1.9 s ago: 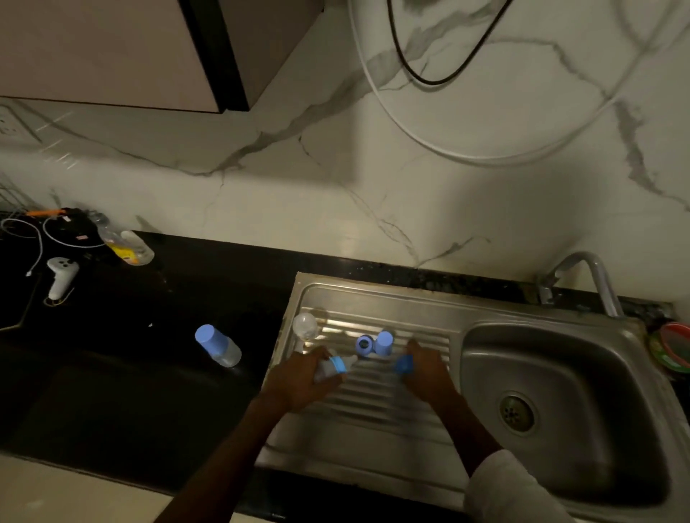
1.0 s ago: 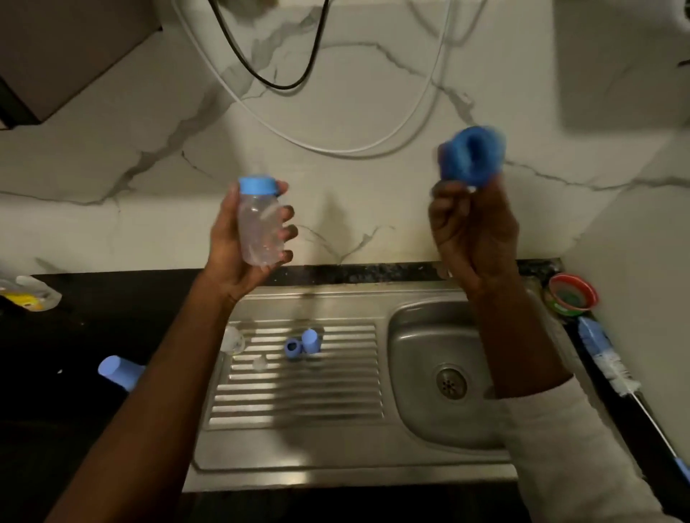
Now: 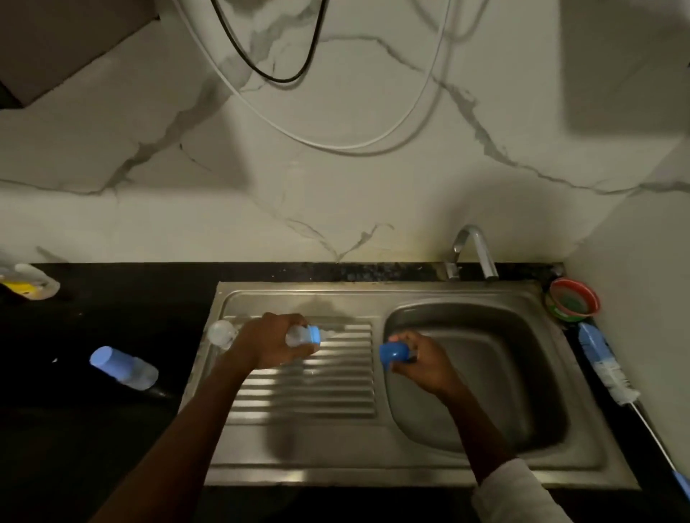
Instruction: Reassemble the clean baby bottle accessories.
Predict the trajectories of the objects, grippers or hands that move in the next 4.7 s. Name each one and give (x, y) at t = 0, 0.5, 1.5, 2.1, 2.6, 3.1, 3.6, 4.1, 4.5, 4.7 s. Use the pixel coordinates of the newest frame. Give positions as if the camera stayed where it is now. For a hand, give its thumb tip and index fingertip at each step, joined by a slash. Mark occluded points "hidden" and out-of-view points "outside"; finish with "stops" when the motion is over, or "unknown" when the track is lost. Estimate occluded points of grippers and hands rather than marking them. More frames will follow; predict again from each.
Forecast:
clear baby bottle with blue collar: (301, 336) (317, 350) (270, 361) (152, 397) (127, 405) stops
dark blue dome cap: (395, 354) (346, 348) (267, 339) (142, 379) (102, 395) stops
light blue collar ring: (287, 344) (287, 344) (287, 344) (287, 344) (287, 344) (287, 344) (284, 345) (277, 345) (343, 319) (359, 222)
clear silicone nipple: (253, 358) (253, 358) (253, 358) (253, 358) (253, 358) (253, 358) (256, 359) (258, 359) (298, 319) (312, 234)
left hand: (317, 346)/(306, 330) (336, 362)/(332, 340) (276, 358)/(269, 338) (147, 386)/(134, 374) (121, 402)/(98, 396) (161, 419)/(151, 421) (247, 364)/(247, 343) (254, 352)/(245, 349) (292, 305)/(298, 311) (299, 238)/(297, 218)
right hand: (388, 368)/(390, 344) (344, 351)/(347, 333) (259, 356)/(269, 315) (150, 400)/(152, 374) (173, 395)/(173, 380) (241, 366)/(250, 368) (280, 339)/(279, 332) (274, 344)/(272, 334) (328, 324)/(330, 315) (347, 231)/(350, 212)

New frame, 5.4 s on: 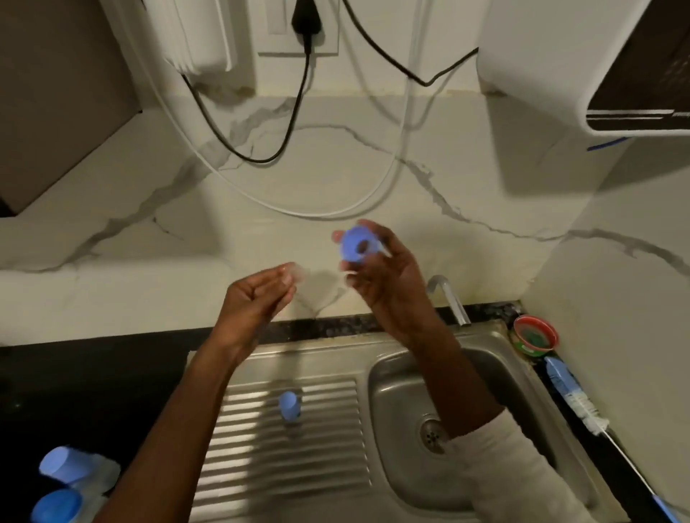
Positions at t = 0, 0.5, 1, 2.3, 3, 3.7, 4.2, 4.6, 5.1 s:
light blue collar ring: (359, 245) (330, 286) (343, 421) (291, 402) (285, 400) (273, 393) (277, 398) (276, 397) (262, 397)
clear silicone nipple: (294, 272) (275, 307) (288, 417) hidden (302, 399) (287, 395) (291, 402) (293, 397) (312, 385)
left hand: (288, 282)/(291, 270) (273, 312)/(270, 301) (291, 415)/(285, 421) (291, 405)/(291, 403) (290, 401)/(286, 413) (274, 395)/(276, 405) (278, 405)/(281, 412) (278, 405)/(283, 409) (261, 400)/(262, 407)
right hand: (355, 257)/(350, 230) (326, 301)/(327, 281) (340, 435)/(341, 418) (294, 408)/(296, 404) (300, 399)/(299, 402) (283, 396)/(287, 404) (295, 402)/(298, 408) (286, 401)/(289, 391) (307, 387)/(313, 382)

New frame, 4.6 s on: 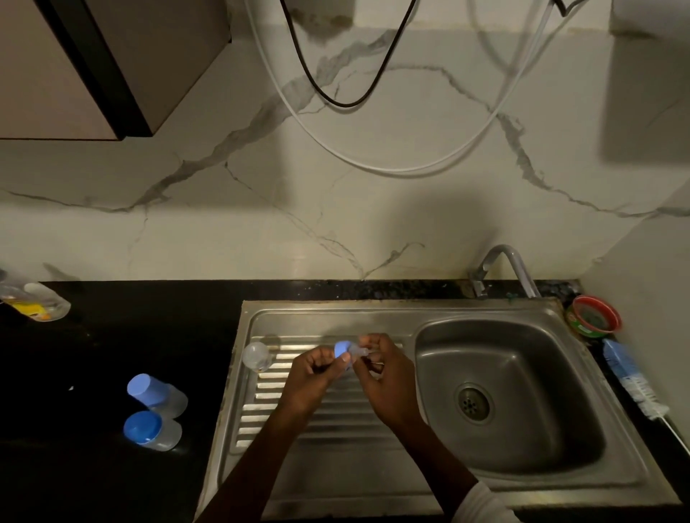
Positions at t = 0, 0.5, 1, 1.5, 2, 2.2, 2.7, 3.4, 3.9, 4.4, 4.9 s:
light blue collar ring: (342, 349) (325, 348) (339, 347) (342, 347) (348, 350) (348, 350) (338, 348) (344, 344) (347, 344) (341, 343) (358, 353)
clear silicone nipple: (359, 352) (374, 342) (355, 354) (358, 356) (348, 350) (348, 350) (346, 350) (355, 344) (361, 345) (356, 347) (370, 355)
left hand: (347, 357)/(350, 361) (328, 351)/(327, 358) (347, 352)/(342, 331) (351, 356)/(342, 329) (359, 361)/(351, 335) (362, 361)/(353, 336) (351, 359)/(341, 340) (349, 344)/(350, 342) (354, 349)/(354, 350) (347, 347)/(348, 347) (352, 351)/(356, 353)
right hand: (357, 354)/(359, 345) (373, 343)/(380, 339) (356, 349)/(350, 343) (358, 350)/(361, 339) (355, 352)/(349, 349) (352, 347)/(348, 346) (340, 355)/(349, 340) (361, 341)/(359, 341) (363, 345)/(362, 347) (354, 349)/(357, 339) (348, 362)/(354, 340)

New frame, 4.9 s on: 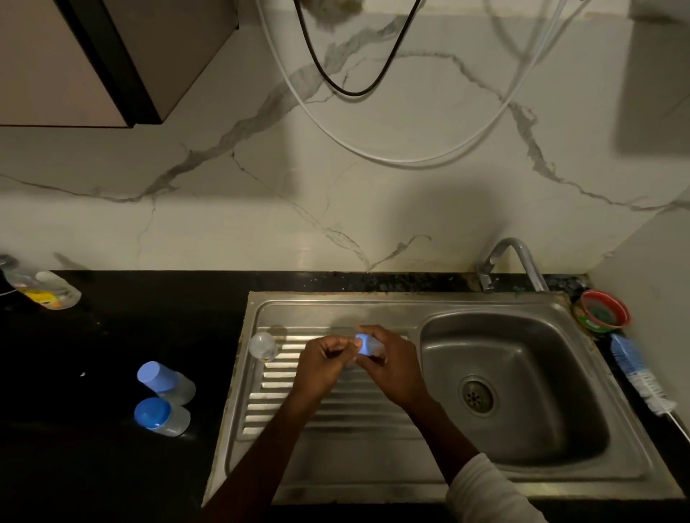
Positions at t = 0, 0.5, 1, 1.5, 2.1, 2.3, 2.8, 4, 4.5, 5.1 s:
light blue collar ring: (363, 344) (404, 325) (497, 208) (475, 183) (467, 203) (424, 335) (392, 338) (382, 334) (364, 348) (313, 335)
clear silicone nipple: (375, 346) (415, 328) (497, 212) (484, 210) (469, 208) (448, 252) (407, 335) hidden hidden (325, 332)
small clear printed baby bottle: (263, 346) (264, 345) (267, 205) (326, 224) (324, 225) (333, 321) (359, 342) (351, 337) (336, 349) (295, 336)
left hand: (358, 342)/(361, 344) (281, 364)/(276, 335) (260, 202)/(302, 205) (309, 205)/(328, 209) (310, 220)/(332, 226) (337, 335)/(321, 312) (370, 355)/(372, 324) (366, 349)/(365, 312) (347, 360)/(343, 326) (309, 345)/(296, 311)
right hand: (354, 352)/(360, 331) (395, 328)/(396, 317) (483, 221)/(471, 193) (476, 197)/(470, 169) (459, 216)/(448, 193) (412, 334)/(414, 326) (386, 351)/(385, 326) (386, 330)/(389, 349) (362, 331)/(362, 351) (337, 358)/(334, 331)

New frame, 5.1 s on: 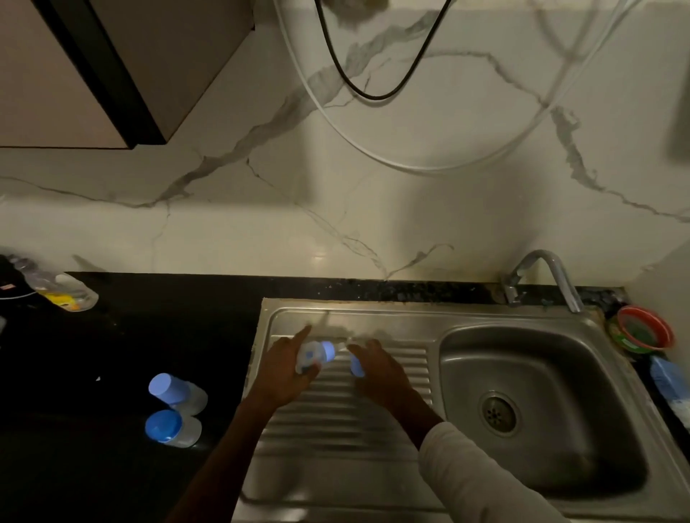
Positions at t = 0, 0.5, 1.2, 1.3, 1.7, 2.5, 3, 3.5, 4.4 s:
light blue collar ring: (328, 350) (341, 254) (350, 213) (314, 200) (367, 321) (390, 367) (391, 373) (386, 367) hidden
clear silicone nipple: (341, 348) (362, 255) (371, 204) (330, 182) (385, 325) (406, 369) hidden hidden hidden
small clear printed baby bottle: (309, 355) (310, 260) (317, 227) (296, 235) (336, 314) (360, 365) (361, 370) (358, 366) (228, 371)
light blue cylindrical cap: (357, 366) (427, 255) (507, 201) (611, 209) (450, 318) (433, 377) (417, 380) (408, 372) (218, 354)
left hand: (324, 362)/(311, 325) (309, 251)/(317, 258) (307, 213)/(319, 216) (276, 215)/(309, 225) (345, 328)/(340, 296) (369, 381)/(359, 344) (368, 381)/(365, 348) (367, 381)/(359, 346) (185, 423)/(143, 415)
right hand: (352, 374)/(350, 344) (430, 257)/(425, 243) (523, 212)/(506, 187) (569, 223)/(528, 202) (448, 319)/(455, 303) (438, 382)/(442, 365) (422, 380)/(423, 361) (417, 354)/(410, 364) (230, 381)/(230, 357)

